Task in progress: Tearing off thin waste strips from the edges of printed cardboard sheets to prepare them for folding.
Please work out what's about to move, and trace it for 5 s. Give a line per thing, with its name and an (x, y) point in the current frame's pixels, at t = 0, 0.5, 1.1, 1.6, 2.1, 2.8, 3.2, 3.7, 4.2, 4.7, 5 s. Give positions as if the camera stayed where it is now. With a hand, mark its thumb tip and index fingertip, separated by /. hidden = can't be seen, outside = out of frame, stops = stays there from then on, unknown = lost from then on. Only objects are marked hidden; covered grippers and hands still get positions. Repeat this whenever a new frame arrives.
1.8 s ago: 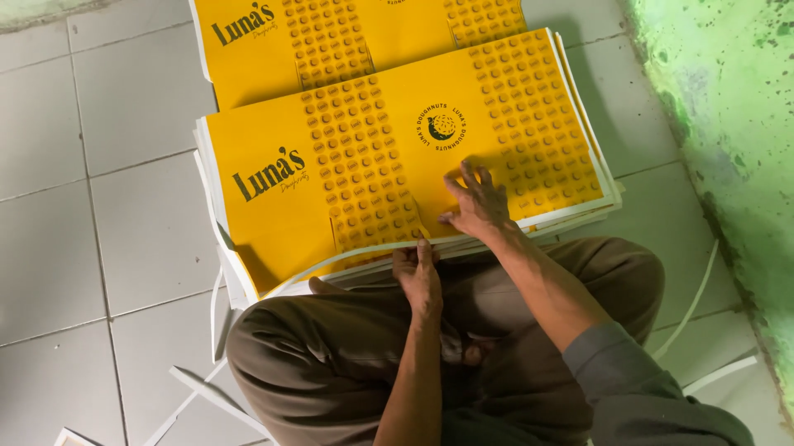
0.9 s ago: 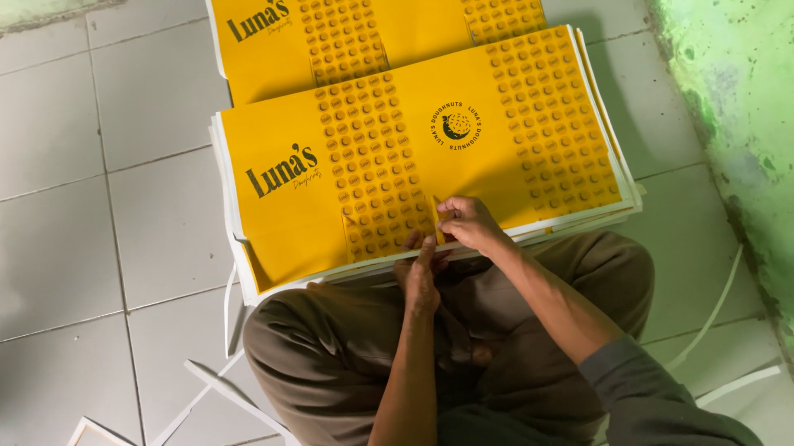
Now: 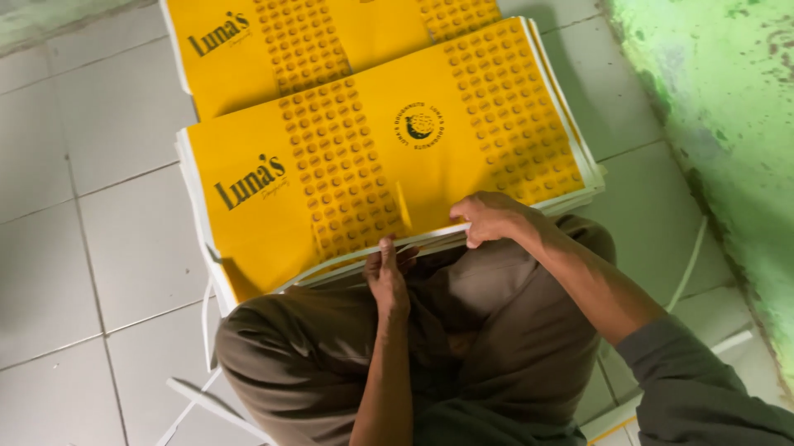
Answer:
yellow printed cardboard sheet: (385, 159) (395, 156) (400, 150) (397, 149) (404, 144) (399, 148) (390, 152) (408, 143) (400, 151) (388, 154) (391, 152)
thin white waste strip: (434, 233) (476, 213) (516, 205) (540, 193) (585, 160) (599, 143) (580, 149) (577, 135) (571, 139) (570, 140) (570, 129)
left hand: (387, 237)/(396, 235) (449, 207)/(458, 212) (445, 217)/(459, 213) (442, 223)/(456, 220) (548, 170)/(544, 149) (552, 184)/(554, 170) (547, 190)/(546, 184) (565, 182)/(557, 189) (552, 198)/(547, 182) (516, 204)/(534, 168) (519, 205)/(537, 168)
right hand: (473, 238)/(447, 212) (504, 193)/(514, 173) (534, 180)/(551, 190) (596, 164)/(579, 170) (576, 161)/(586, 163) (592, 149)/(589, 151) (581, 152)/(577, 162) (577, 138)/(571, 145) (573, 141)/(567, 145) (574, 144)/(568, 143) (574, 125)/(568, 132)

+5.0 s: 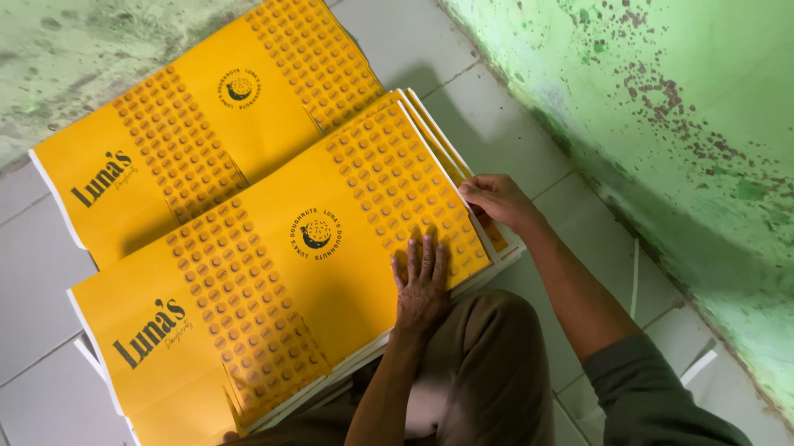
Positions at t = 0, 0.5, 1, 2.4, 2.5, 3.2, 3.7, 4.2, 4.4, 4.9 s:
thin white waste strip: (463, 196) (448, 176) (446, 168) (440, 171) (436, 169) (441, 177) (447, 181) (448, 189) stops
left hand: (435, 284)/(441, 243) (437, 283)/(438, 243) (445, 281)/(440, 244) (412, 230)/(380, 199) stops
right hand: (464, 193)/(463, 197) (450, 175)/(457, 186) (445, 166)/(452, 177) (400, 107)/(404, 110) (400, 105)/(404, 109) (417, 148)/(417, 146) (417, 146)/(424, 148) (424, 168)/(428, 163) (439, 174)/(441, 175) (439, 178)/(442, 180)

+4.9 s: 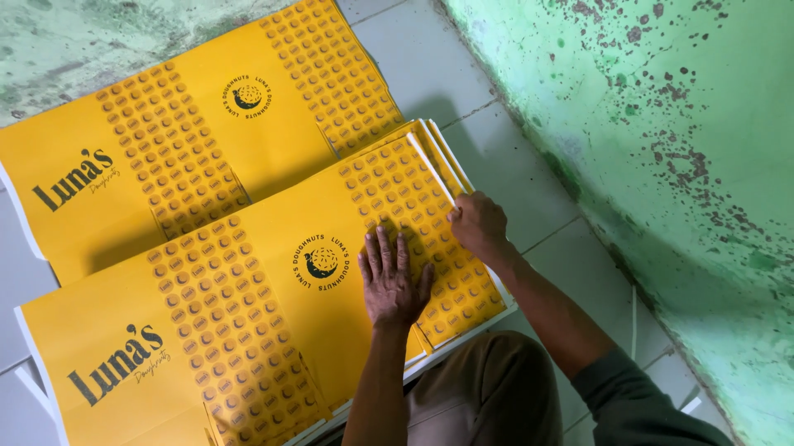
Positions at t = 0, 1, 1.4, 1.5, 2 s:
thin white waste strip: (469, 227) (467, 217) (466, 216) (467, 215) (486, 217)
right hand: (456, 215)/(459, 218) (462, 211)/(466, 211) (463, 210)/(468, 205) (463, 209)/(467, 204) (477, 209)/(472, 204)

